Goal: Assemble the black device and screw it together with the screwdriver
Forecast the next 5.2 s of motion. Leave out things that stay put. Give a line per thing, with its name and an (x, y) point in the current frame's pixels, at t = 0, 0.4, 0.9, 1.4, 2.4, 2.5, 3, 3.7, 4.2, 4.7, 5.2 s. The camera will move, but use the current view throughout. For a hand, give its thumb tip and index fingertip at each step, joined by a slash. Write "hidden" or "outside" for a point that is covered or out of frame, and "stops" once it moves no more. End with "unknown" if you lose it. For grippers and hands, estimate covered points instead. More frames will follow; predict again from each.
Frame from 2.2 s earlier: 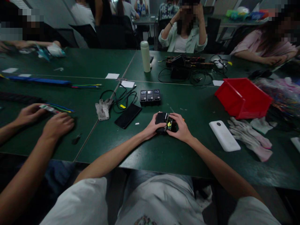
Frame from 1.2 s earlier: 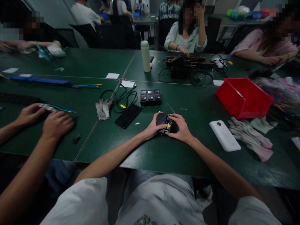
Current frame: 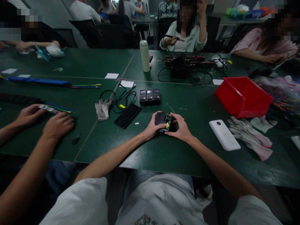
black device with green circuit board: (165, 122) (165, 123) (165, 124) (165, 124) (165, 123) (165, 124) (165, 124) (164, 124) (164, 126) (165, 129) (168, 127)
left hand: (166, 125)/(162, 112) (167, 126)/(163, 113) (167, 127)/(164, 113) (167, 126)/(164, 113) (167, 126)/(164, 114) (167, 125)/(164, 113) (167, 125)/(164, 113) (168, 127)/(165, 115) (167, 129)/(169, 115) (166, 130)/(171, 118) (168, 130)/(171, 121)
right hand: (166, 133)/(170, 114) (167, 133)/(170, 114) (166, 135)/(171, 115) (166, 135)/(170, 115) (166, 134)/(169, 115) (166, 134)/(169, 115) (166, 133)/(169, 115) (168, 129)/(168, 118) (170, 126)/(170, 116) (170, 127)/(168, 119) (173, 122)/(172, 118)

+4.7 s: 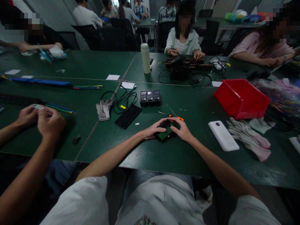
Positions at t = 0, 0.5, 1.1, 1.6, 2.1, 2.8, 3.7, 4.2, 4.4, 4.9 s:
black device with green circuit board: (165, 129) (168, 128) (168, 127) (168, 127) (167, 127) (168, 126) (168, 126) (168, 126) (168, 125) (168, 123)
right hand: (170, 127)/(168, 119) (173, 123)/(171, 118) (173, 123)/(171, 118) (171, 125)/(170, 118) (171, 125)/(169, 118) (169, 127)/(170, 117) (170, 126)/(170, 117) (172, 123)/(170, 117) (171, 123)/(170, 117) (171, 125)/(172, 114)

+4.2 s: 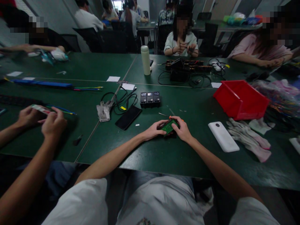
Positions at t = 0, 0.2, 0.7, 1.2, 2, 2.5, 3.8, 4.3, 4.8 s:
black device with green circuit board: (168, 127) (168, 126) (168, 124) (164, 123) (166, 123) (165, 123) (162, 119) stops
left hand: (167, 134)/(170, 122) (167, 133)/(170, 122) (166, 131)/(168, 119) (161, 120)/(165, 114) (164, 125)/(163, 114) (162, 120)/(165, 117) (156, 116)/(157, 114) stops
right hand: (172, 124)/(170, 118) (171, 124)/(170, 118) (170, 126)/(172, 115) (169, 131)/(170, 119) (167, 132)/(167, 120) (169, 129)/(166, 122) (166, 131)/(170, 121) (171, 130)/(171, 123) (174, 125)/(172, 121)

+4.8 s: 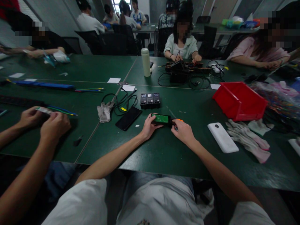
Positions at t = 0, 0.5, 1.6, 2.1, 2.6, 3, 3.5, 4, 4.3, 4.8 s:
black device with green circuit board: (161, 119) (162, 121) (164, 123) (164, 125) stops
black plastic device cover: (174, 126) (175, 123) (173, 125) (169, 125) stops
left hand: (155, 117)/(157, 115) (157, 117)/(158, 116) (160, 120)/(161, 118) (161, 121)/(163, 119) stops
right hand: (173, 126)/(172, 122) (177, 124)/(173, 120) (171, 128)/(172, 119) (170, 130)/(169, 122) stops

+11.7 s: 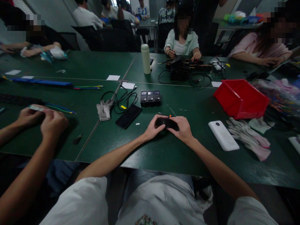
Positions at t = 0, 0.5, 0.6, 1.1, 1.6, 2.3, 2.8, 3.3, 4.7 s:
black device with green circuit board: (166, 124) (163, 127) (164, 123) (163, 124) (163, 125) (162, 126) (161, 126) (158, 125) (157, 122)
left hand: (166, 125)/(166, 118) (162, 122)/(168, 119) (162, 122)/(167, 116) (165, 126)/(166, 112) (165, 126)/(165, 115) (166, 126)/(164, 117) (167, 127)/(166, 116) (164, 123)/(164, 115) (161, 120)/(161, 113)
right hand: (169, 128)/(170, 119) (169, 132)/(167, 129) (171, 129)/(168, 125) (165, 137)/(169, 116) (164, 139)/(167, 118) unknown

